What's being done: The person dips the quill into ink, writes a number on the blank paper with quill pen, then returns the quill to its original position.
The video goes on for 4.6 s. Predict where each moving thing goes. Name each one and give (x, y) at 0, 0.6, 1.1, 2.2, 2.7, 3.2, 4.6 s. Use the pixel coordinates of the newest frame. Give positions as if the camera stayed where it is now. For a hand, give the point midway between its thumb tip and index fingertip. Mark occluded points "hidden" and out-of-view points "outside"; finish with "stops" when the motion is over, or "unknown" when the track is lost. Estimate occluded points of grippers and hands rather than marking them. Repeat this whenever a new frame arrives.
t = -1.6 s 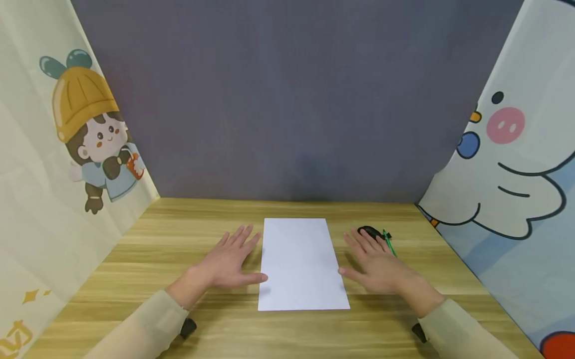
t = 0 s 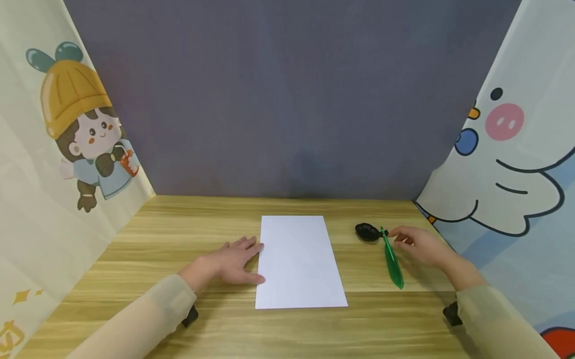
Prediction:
green feather quill pen: (392, 259) (394, 259) (394, 259) (404, 209) (399, 207) (392, 211) (381, 202)
right hand: (395, 242) (392, 247) (393, 247) (392, 224) (387, 221) (384, 224) (373, 215)

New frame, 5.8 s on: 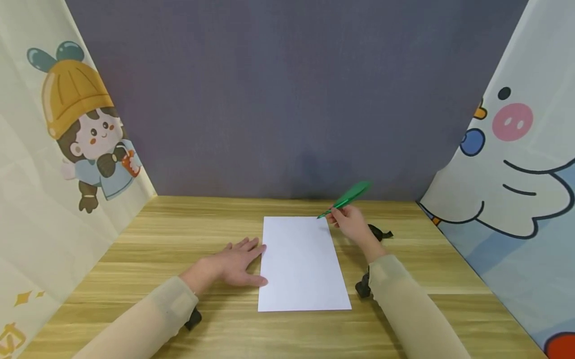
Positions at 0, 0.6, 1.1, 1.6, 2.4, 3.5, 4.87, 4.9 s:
green feather quill pen: (344, 199) (334, 200) (328, 200) (327, 201) stops
right hand: (333, 210) (324, 210) (319, 211) (319, 211) (319, 213) stops

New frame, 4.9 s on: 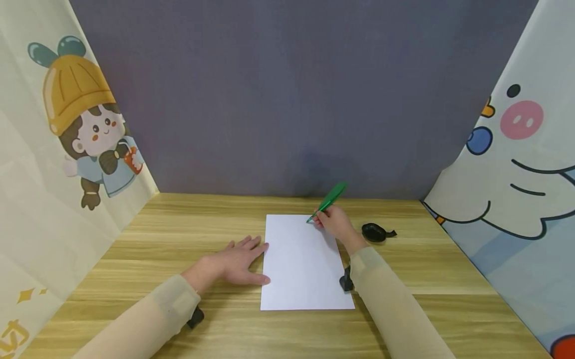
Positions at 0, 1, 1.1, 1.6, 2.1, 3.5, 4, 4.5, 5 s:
green feather quill pen: (327, 201) (322, 202) (321, 203) (317, 204) (311, 206) (305, 211) (304, 212) (302, 215) (299, 219)
right hand: (318, 214) (314, 216) (313, 216) (309, 217) (305, 220) (298, 227) (297, 230) (295, 233) (292, 238)

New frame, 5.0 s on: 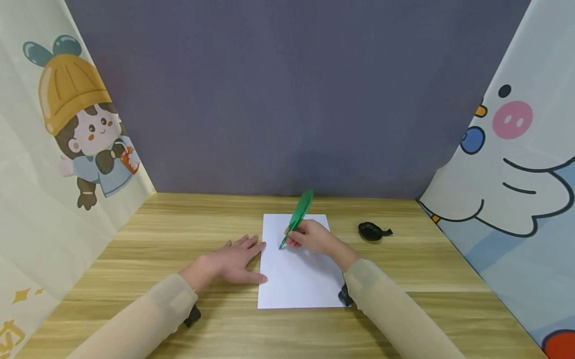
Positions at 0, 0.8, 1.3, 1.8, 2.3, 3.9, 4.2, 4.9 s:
green feather quill pen: (296, 218) (295, 226) (296, 232) (299, 236) (304, 240) (333, 245) (339, 241) (347, 230)
right hand: (290, 238) (288, 246) (290, 253) (294, 257) (299, 262) (330, 265) (337, 260) (344, 248)

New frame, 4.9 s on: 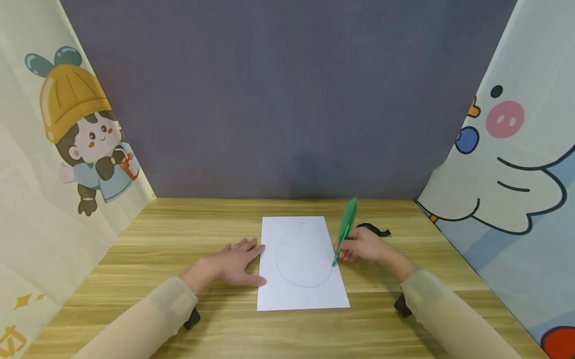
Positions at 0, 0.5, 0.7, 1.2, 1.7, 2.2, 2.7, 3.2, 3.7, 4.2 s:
green feather quill pen: (344, 231) (347, 222) (347, 221) (344, 218) (339, 215) (334, 213) (325, 212) (318, 214) (312, 215) (305, 216)
right hand: (342, 249) (343, 240) (342, 239) (340, 234) (333, 231) (327, 229) (319, 229) (312, 230) (305, 231) (298, 232)

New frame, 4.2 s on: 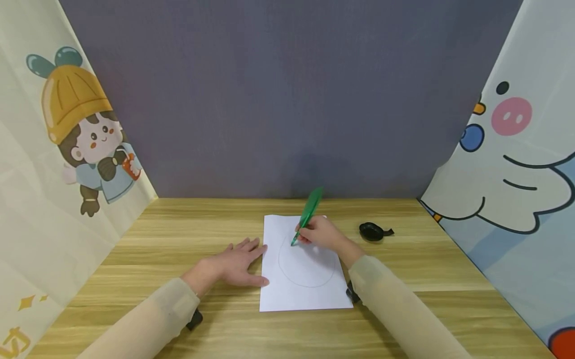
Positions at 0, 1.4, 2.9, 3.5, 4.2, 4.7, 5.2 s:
green feather quill pen: (307, 215) (296, 219) (332, 217) (352, 223) (370, 223) (384, 220) (395, 232)
right hand: (300, 232) (290, 238) (323, 233) (343, 238) (359, 237) (371, 234) (384, 228)

